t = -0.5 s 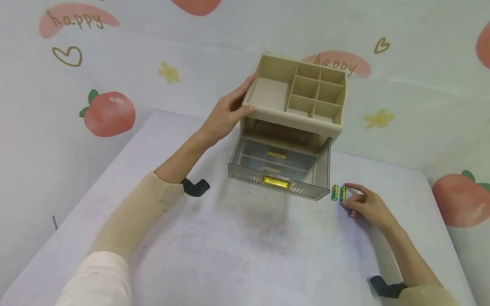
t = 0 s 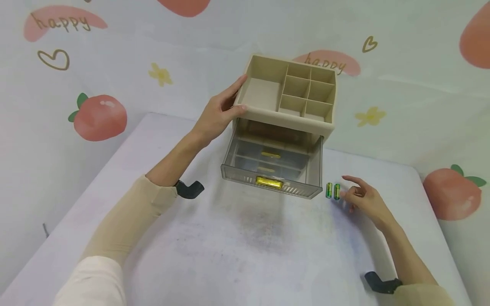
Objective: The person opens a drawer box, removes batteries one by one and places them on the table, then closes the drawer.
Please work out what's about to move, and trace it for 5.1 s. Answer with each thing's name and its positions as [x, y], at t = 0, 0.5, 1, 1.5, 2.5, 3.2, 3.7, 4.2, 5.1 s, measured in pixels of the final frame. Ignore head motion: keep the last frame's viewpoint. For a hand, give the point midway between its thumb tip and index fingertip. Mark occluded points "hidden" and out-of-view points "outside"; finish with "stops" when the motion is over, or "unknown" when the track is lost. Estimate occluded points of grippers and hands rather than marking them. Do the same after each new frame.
translucent drawer with gold handle: [273, 167] [273, 167] [273, 167] [273, 167] [273, 167] [272, 167] [274, 163] [277, 152] [278, 140]
right hand: [341, 186] [343, 188] [335, 197] [315, 203] [269, 202] [259, 185] [261, 186] [264, 169] [266, 148]

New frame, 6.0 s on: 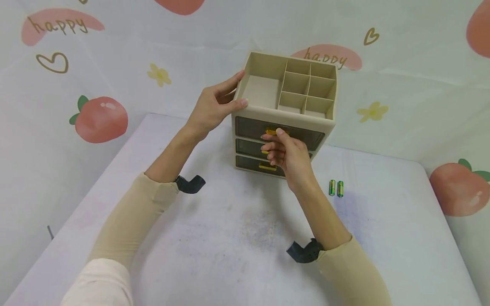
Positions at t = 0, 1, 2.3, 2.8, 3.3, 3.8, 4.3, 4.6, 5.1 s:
translucent drawer with gold handle: [270, 152] [270, 152] [272, 153] [272, 153] [272, 157] [271, 160] [271, 162] [270, 165] [270, 170]
right hand: [267, 134] [266, 152] [268, 153] [267, 155] [265, 161] [265, 167] [264, 173] [263, 177] [263, 186]

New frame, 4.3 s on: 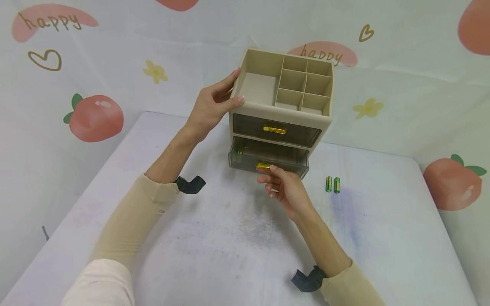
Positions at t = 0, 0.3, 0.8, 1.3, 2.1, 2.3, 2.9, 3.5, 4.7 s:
translucent drawer with gold handle: [269, 159] [268, 161] [268, 166] [267, 171] [265, 175] stops
right hand: [262, 169] [261, 174] [261, 183] [261, 193] [256, 196] [256, 196] [254, 203] [256, 205] [251, 167]

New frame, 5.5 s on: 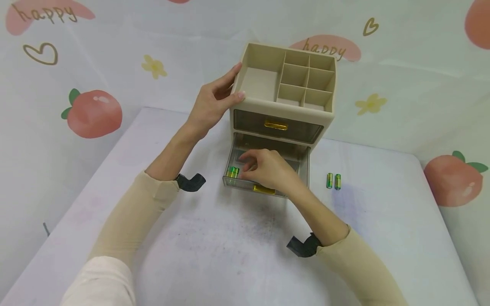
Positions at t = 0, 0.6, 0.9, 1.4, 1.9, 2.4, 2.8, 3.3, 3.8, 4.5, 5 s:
green and gold battery: [235, 173] [235, 173] [235, 172] [237, 169] [238, 167] [238, 166] [237, 157] [236, 151] [243, 151] [281, 157] [311, 165]
right hand: [237, 169] [233, 175] [233, 176] [232, 172] [234, 170] [234, 170] [231, 159] [232, 152] [239, 153] [279, 162] [310, 168]

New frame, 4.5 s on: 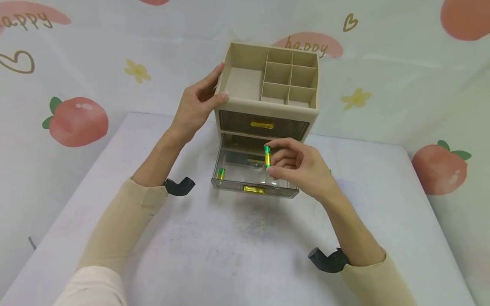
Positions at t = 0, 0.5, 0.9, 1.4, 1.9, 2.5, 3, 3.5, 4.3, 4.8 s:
green and gold battery: [267, 156] [299, 162] [312, 174] [320, 184] [322, 192] [308, 204] [308, 204] [308, 204] [309, 204] [311, 199]
right hand: [266, 161] [298, 166] [313, 177] [321, 187] [321, 194] [319, 199] [319, 198] [312, 204] [309, 207] [311, 203]

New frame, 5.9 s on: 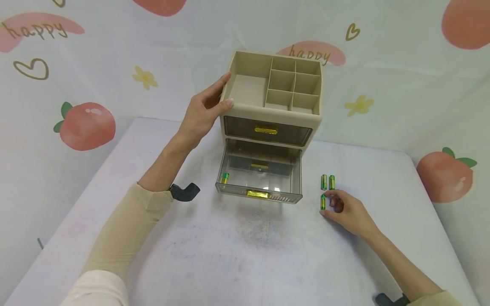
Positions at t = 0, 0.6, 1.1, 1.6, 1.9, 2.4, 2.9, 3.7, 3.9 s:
right hand: [323, 206] [328, 196] [325, 185] [306, 176] [289, 171] [263, 168] [243, 169] [228, 176] [227, 178]

